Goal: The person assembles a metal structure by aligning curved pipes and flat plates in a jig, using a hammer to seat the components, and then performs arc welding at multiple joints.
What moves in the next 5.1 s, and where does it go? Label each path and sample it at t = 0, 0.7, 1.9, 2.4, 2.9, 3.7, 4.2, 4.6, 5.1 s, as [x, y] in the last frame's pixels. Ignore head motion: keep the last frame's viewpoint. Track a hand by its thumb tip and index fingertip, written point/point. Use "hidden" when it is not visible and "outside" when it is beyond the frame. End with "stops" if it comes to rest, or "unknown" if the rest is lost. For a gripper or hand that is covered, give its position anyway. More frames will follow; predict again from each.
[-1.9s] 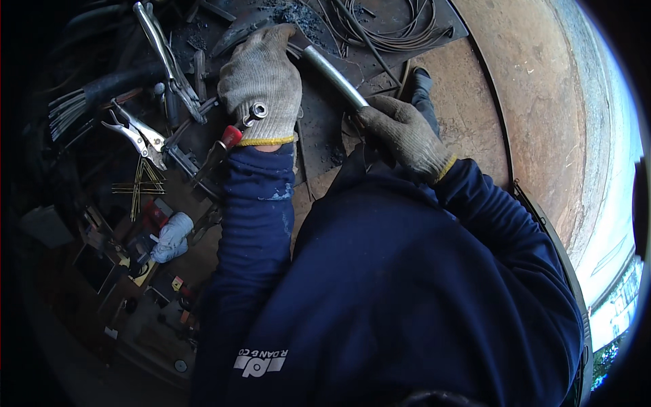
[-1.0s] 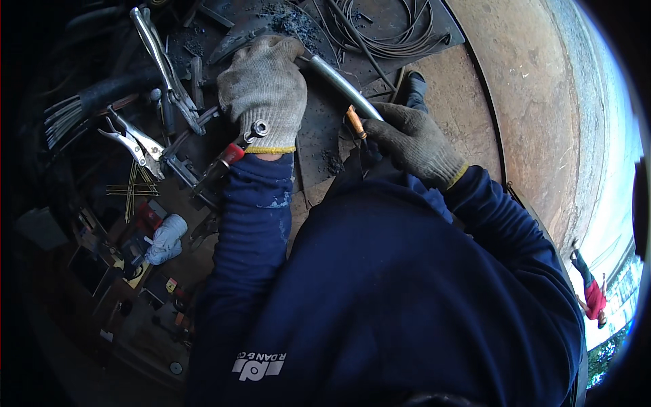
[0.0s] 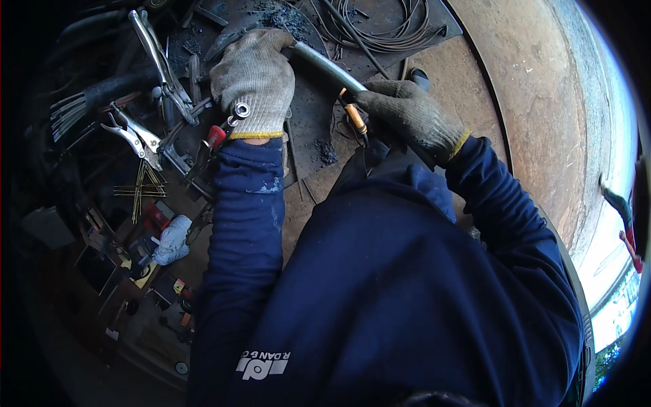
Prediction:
silver metal pipe: [343, 77] [328, 99] [323, 100] [322, 100] [320, 101] [375, 100] [483, 64] [475, 39] [459, 33]
curved steel rod: [289, 53] [286, 57] [288, 58] hidden hidden [298, 47] [255, 49] [243, 45] [262, 15]
left hand: [274, 51]/[283, 41] [273, 53]/[282, 44] [279, 52]/[283, 43] [280, 51]/[284, 43] [278, 50]/[284, 43] [276, 50]/[285, 36] [319, 54]/[288, 49] [305, 57]/[286, 51] [334, 27]/[317, 26]
right hand: [357, 98]/[352, 100] [334, 126]/[336, 124] [325, 127]/[336, 105] [322, 128]/[339, 105] [320, 131]/[339, 103] [387, 133]/[381, 119] [476, 75]/[472, 73] [472, 53]/[469, 52] [456, 47]/[455, 47]

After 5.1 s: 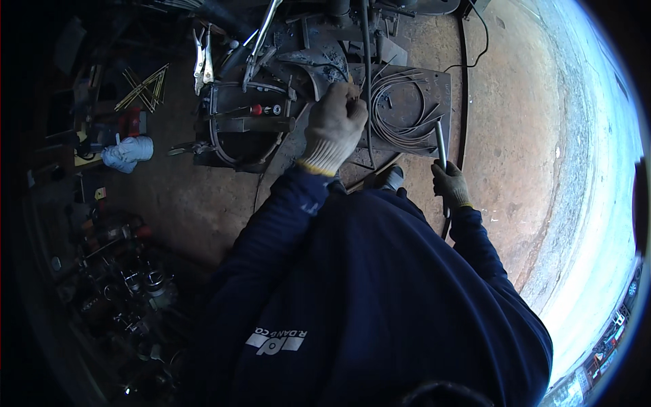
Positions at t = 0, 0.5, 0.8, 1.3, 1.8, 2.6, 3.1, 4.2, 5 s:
silver metal pipe: [442, 158] [441, 160] [442, 154] [440, 157] [445, 166] [442, 164] [418, 144] [423, 91] [416, 84]
curved steel rod: [331, 67] [279, 127] [241, 168] [245, 156] [244, 153] [278, 147] [298, 107] [376, 91] [372, 87]
left hand: [358, 103]/[350, 97] [254, 191]/[260, 172] [237, 210]/[241, 203] [244, 174]/[246, 171] [246, 171]/[246, 169] [269, 176]/[263, 164] [327, 162]/[328, 157] [356, 91]/[358, 79] [353, 85]/[353, 74]
right hand: [433, 165]/[433, 165] [431, 166]/[433, 167] [433, 159]/[436, 162] [432, 164]/[436, 167] [436, 171]/[439, 173] [433, 170]/[435, 170] [400, 158]/[395, 144] [400, 103]/[399, 100] [395, 96]/[393, 94]

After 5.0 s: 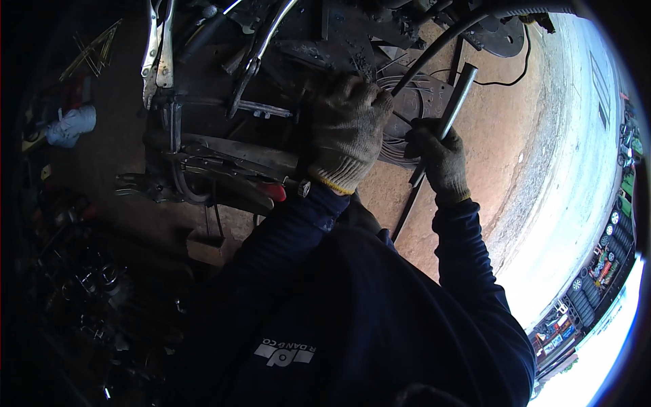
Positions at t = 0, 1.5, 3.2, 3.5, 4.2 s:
silver metal pipe: [447, 123] [450, 123] [436, 158] [432, 147] [393, 133]
curved steel rod: [399, 115] [402, 115] [389, 110] [385, 106] [347, 87]
left hand: [381, 113]/[385, 97] [378, 112]/[387, 94] [369, 105]/[384, 93] [366, 102]/[381, 93] [320, 93]/[339, 68]
right hand: [419, 130]/[414, 123] [421, 130]/[416, 122] [442, 175]/[444, 163] [437, 165]/[437, 153] [399, 152]/[394, 152]

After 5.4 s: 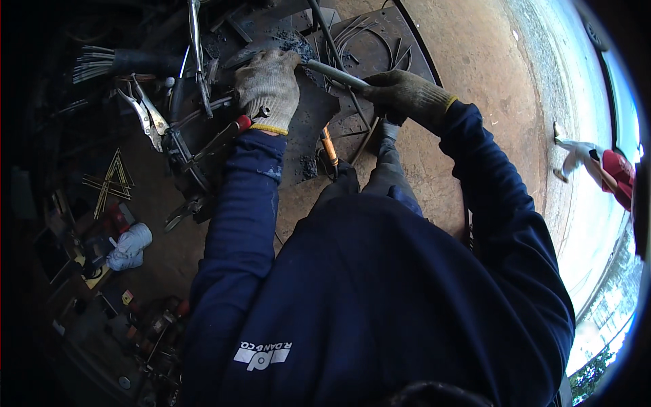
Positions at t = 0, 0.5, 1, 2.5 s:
silver metal pipe: [349, 80] [345, 91] [327, 118] [323, 115]
curved steel rod: [302, 63] [302, 66] [295, 80] hidden
left hand: [284, 67]/[294, 59] [285, 69]/[295, 62] [285, 73]/[293, 67] [287, 75]/[295, 72]
right hand: [365, 93]/[365, 100] [356, 105]/[355, 108] [327, 132]/[330, 123] [330, 134]/[327, 134]

